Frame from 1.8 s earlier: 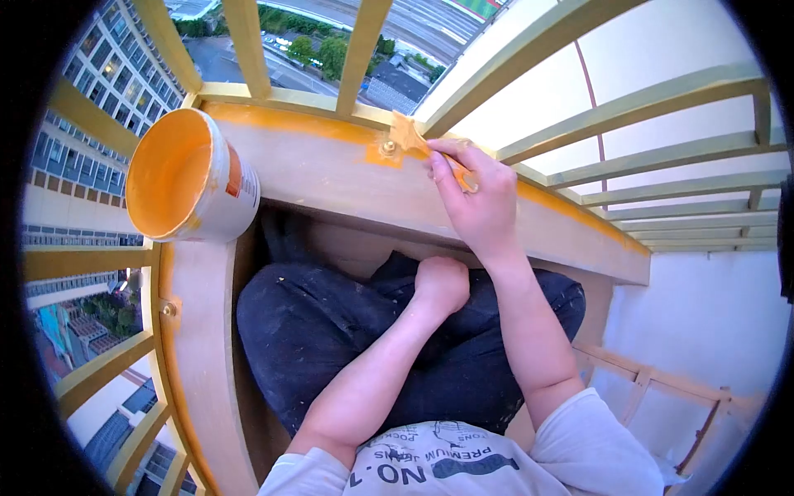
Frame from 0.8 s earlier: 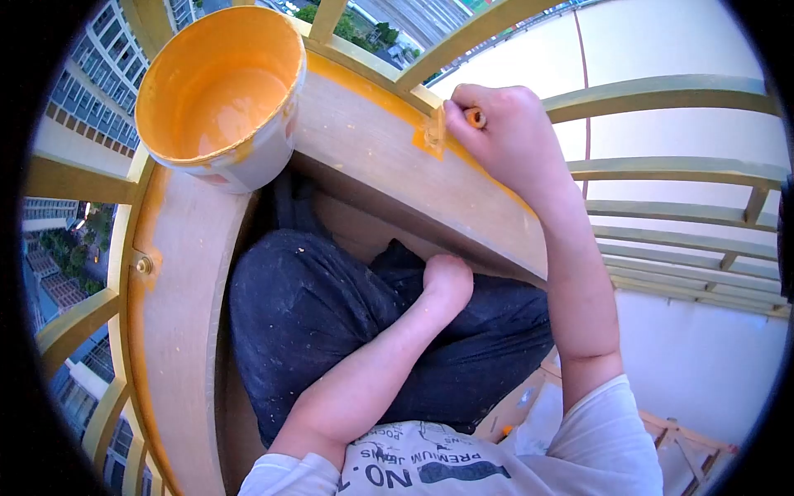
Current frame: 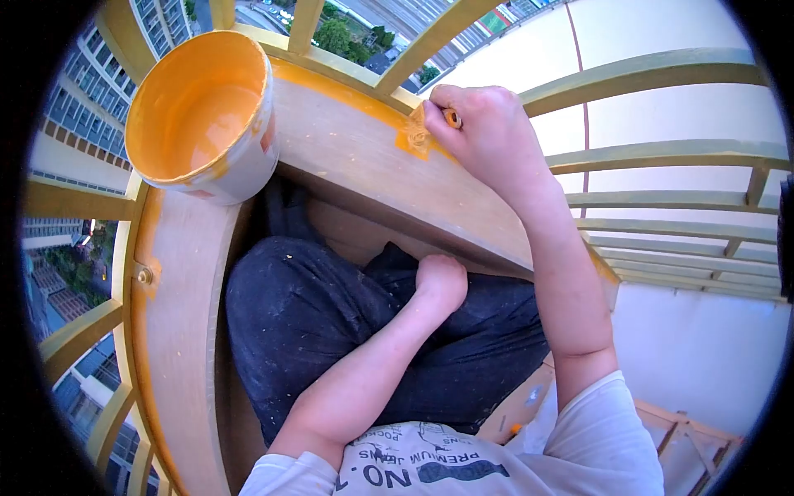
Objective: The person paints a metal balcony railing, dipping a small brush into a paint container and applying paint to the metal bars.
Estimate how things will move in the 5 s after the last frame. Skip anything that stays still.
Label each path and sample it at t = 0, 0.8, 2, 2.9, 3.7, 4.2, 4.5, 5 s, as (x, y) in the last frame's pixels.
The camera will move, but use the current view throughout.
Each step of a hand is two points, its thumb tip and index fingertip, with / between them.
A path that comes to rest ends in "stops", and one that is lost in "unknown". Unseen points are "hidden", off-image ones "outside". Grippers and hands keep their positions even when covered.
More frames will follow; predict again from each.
small orange paintbrush: (429, 124) (468, 140) (481, 146) (467, 154) (468, 157) (375, 103) (397, 126) (321, 82)
left hand: (452, 279)/(447, 280) (451, 280)/(445, 281) (452, 280)/(445, 280) (451, 280)/(446, 280) (455, 280)/(446, 280) (467, 273)/(466, 262) (472, 271)/(472, 266) (460, 273)/(461, 261)
right hand: (430, 109)/(440, 116) (466, 133)/(473, 139) (483, 145)/(481, 145) (480, 178)/(475, 157) (478, 187)/(474, 159) (401, 142)/(392, 109) (414, 163)/(402, 123) (339, 126)/(337, 105)

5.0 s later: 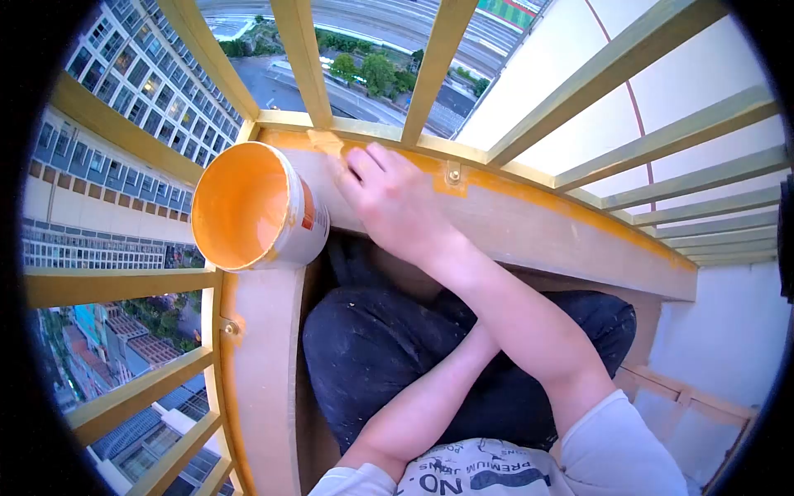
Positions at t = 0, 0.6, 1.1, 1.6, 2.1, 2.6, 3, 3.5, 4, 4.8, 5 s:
small orange paintbrush: (341, 157) (379, 142) (387, 134) (396, 143) (382, 151) (376, 157) (350, 121) (347, 126) (349, 139) (460, 215) (625, 286)
left hand: (524, 294)/(525, 281) (530, 300)/(528, 286) (526, 304)/(527, 290) (525, 305)/(527, 290) (531, 301)/(533, 286) (530, 296)/(531, 280) (532, 305)/(531, 286) (533, 305)/(533, 287) (527, 304)/(529, 304) (527, 290)/(518, 284) (523, 290)/(503, 285)
right hand: (367, 192)/(361, 173) (372, 193)/(375, 177) (361, 173)/(365, 165) (369, 173)/(374, 164) (384, 180)/(375, 158) (380, 173)/(376, 164) (370, 154)/(358, 141) (362, 156)/(351, 138) (342, 149)/(349, 145) (462, 227)/(450, 222) (613, 319)/(607, 304)

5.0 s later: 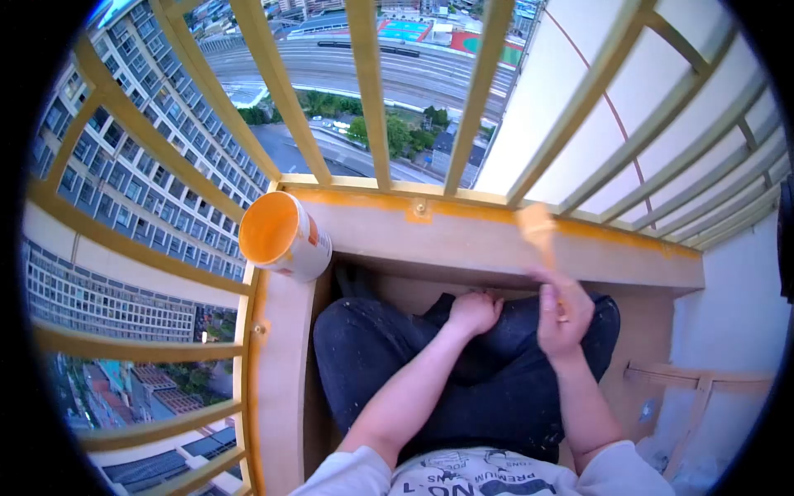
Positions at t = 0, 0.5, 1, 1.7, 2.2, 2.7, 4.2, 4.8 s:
small orange paintbrush: (547, 257) (619, 330) (645, 382) (557, 327) (252, 210) (250, 218) outside (346, 12)
left hand: (502, 298)/(488, 298) (486, 307)/(468, 311) (494, 324)/(483, 320) (490, 329)/(480, 334) (494, 325)/(494, 325) stops
right hand: (543, 286)/(533, 275) (607, 343)/(613, 331) (631, 391)/(640, 383) (568, 335)/(563, 322) (244, 192)/(254, 185) (258, 220)/(246, 219) (369, 43)/(354, 22) (358, 84)/(343, 64)

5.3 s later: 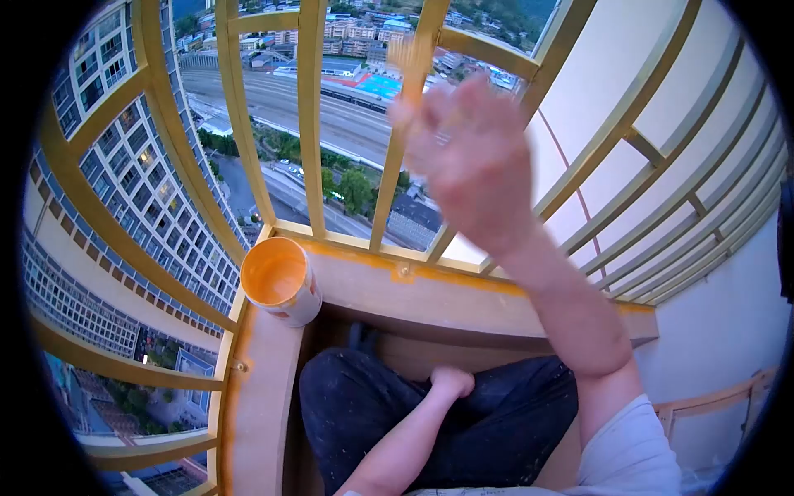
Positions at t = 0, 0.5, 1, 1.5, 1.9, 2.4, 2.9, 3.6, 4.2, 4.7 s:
small orange paintbrush: (416, 84) (425, 97) (423, 104) (417, 89) (410, 142) (398, 234) (418, 221) (336, 233) (297, 214) (264, 250)
left hand: (470, 375)/(461, 377) (468, 374)/(461, 377) (467, 376)/(460, 380) (469, 372)/(459, 378) (470, 373)/(459, 381) (472, 372)/(462, 376) (461, 372)/(461, 364) (472, 368)/(467, 353) (467, 378)/(467, 378) (472, 374)/(473, 368)
right hand: (409, 157)/(413, 142) (411, 168)/(413, 147) (422, 162)/(424, 143) (417, 142)/(426, 133) (417, 176)/(426, 171) (401, 260)/(398, 246) (436, 217)/(418, 216) (336, 243)/(331, 235) (307, 230)/(303, 221) (276, 259)/(265, 256)

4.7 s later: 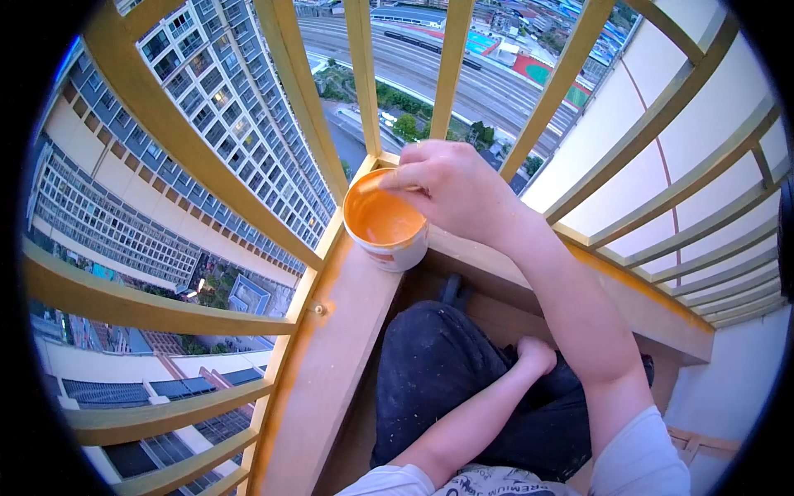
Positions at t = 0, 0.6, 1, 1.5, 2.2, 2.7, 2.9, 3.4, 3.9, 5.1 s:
small orange paintbrush: (385, 184) (389, 182) (402, 98) (361, 50) (402, 100) (615, 350) (615, 348) (617, 358) (597, 277) hidden
left hand: (547, 351)/(548, 344) (548, 348)/(546, 343) (550, 352)/(547, 349) (553, 355)/(548, 356) (548, 354)/(544, 352) (542, 343)/(529, 338) (538, 343)/(516, 336) (540, 348)/(521, 344) (541, 348)/(529, 346) (538, 348)/(521, 349)
right hand: (398, 196)/(384, 191) (394, 201)/(382, 193) (406, 115)/(397, 109) (382, 80)/(368, 70) (422, 125)/(410, 109) (635, 345)/(622, 348) (637, 343)/(623, 345) (636, 356)/(624, 356) (629, 260)/(609, 260) unknown

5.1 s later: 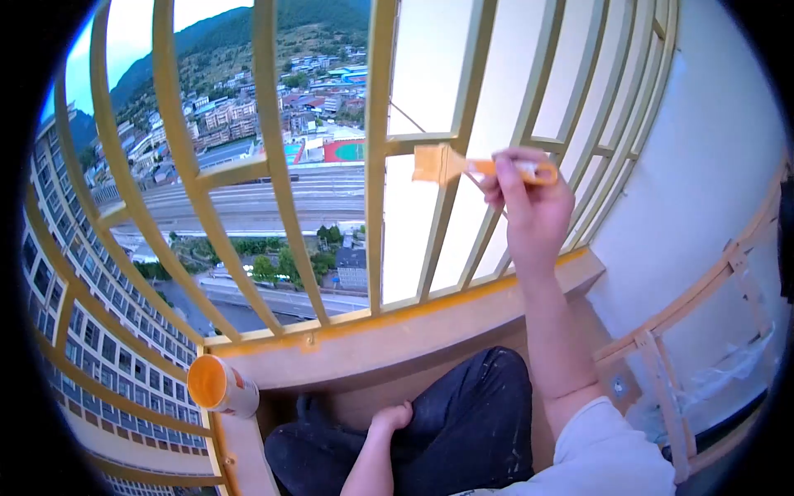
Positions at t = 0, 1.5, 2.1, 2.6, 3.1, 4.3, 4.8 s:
small orange paintbrush: (478, 166) (479, 141) (509, 145) (418, 219) (412, 212) (454, 115) (468, 122)
right hand: (497, 166)/(490, 162) (473, 148)/(473, 143) (510, 154)/(511, 144) (427, 238)/(417, 214) (427, 219)/(420, 203) (454, 135)/(442, 129) (468, 125)/(466, 125)

